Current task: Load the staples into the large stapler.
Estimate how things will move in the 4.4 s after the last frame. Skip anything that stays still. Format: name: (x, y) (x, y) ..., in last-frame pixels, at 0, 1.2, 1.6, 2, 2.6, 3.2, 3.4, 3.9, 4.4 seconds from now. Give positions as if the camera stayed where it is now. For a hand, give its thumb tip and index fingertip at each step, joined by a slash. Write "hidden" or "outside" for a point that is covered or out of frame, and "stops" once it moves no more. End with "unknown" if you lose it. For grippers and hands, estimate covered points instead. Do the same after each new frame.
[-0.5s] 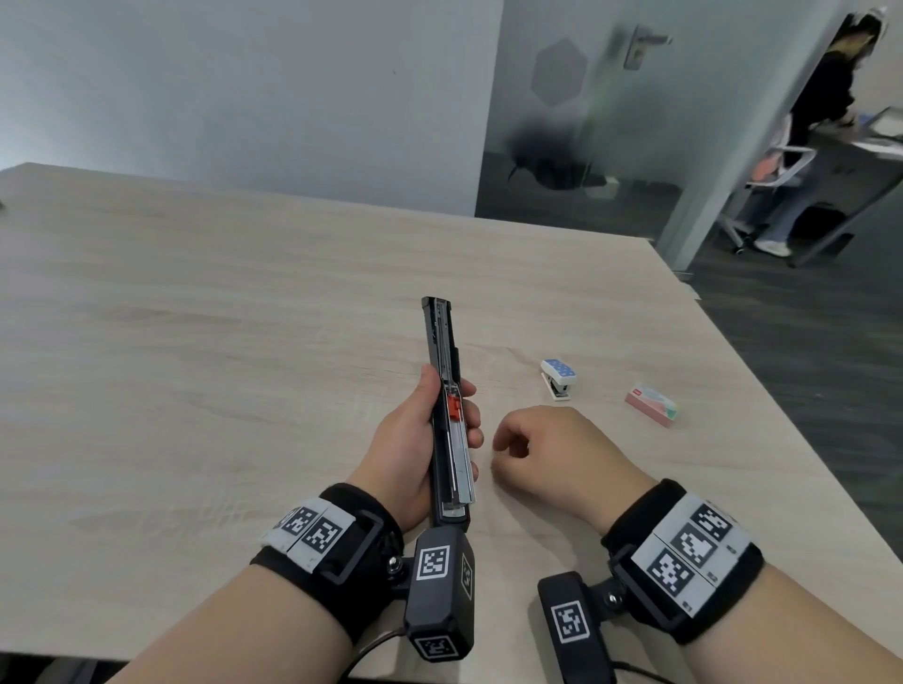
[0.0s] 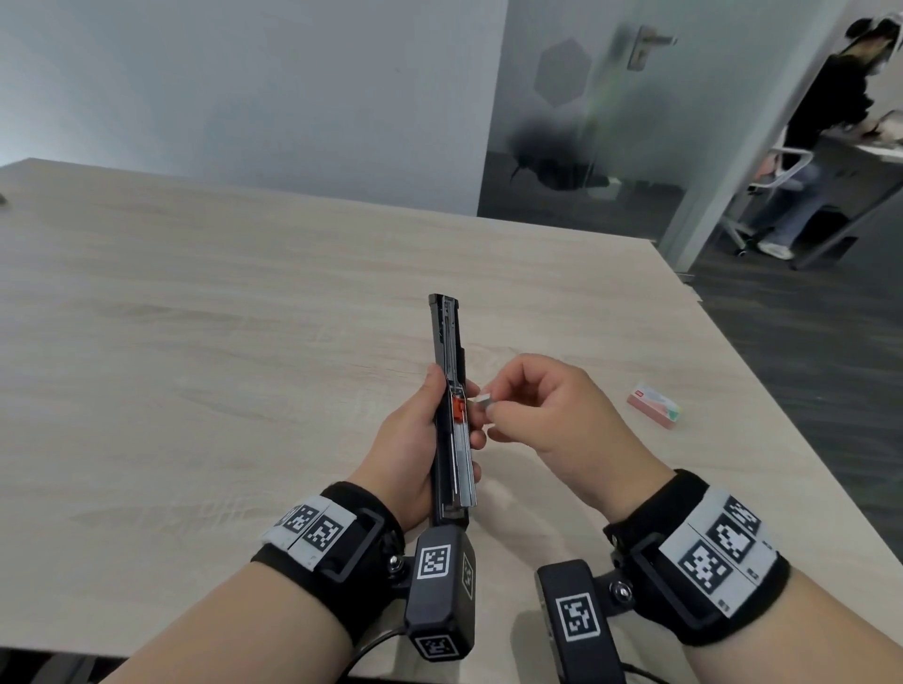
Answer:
large black stapler: (451, 412) (457, 410) (455, 411) (463, 411) (494, 377) (467, 409) (463, 414) (470, 397) (512, 370)
strip of silver staples: (481, 401) (464, 437) (462, 443) (464, 442) (491, 402) hidden hidden hidden hidden
left hand: (438, 360)/(479, 397) (454, 365)/(489, 434) (454, 364)/(477, 430) (455, 365)/(495, 407) (465, 381)/(500, 405) (447, 364)/(497, 385) (474, 375)/(496, 378) (473, 377)/(485, 375) (478, 387)/(504, 389)
right hand: (495, 413)/(496, 410) (474, 430)/(472, 438) (468, 432)/(464, 443) (499, 364)/(499, 376) (517, 320)/(514, 304) (497, 414)/(463, 369) (479, 425)/(448, 368) (458, 435)/(461, 379) (511, 373)/(505, 347)

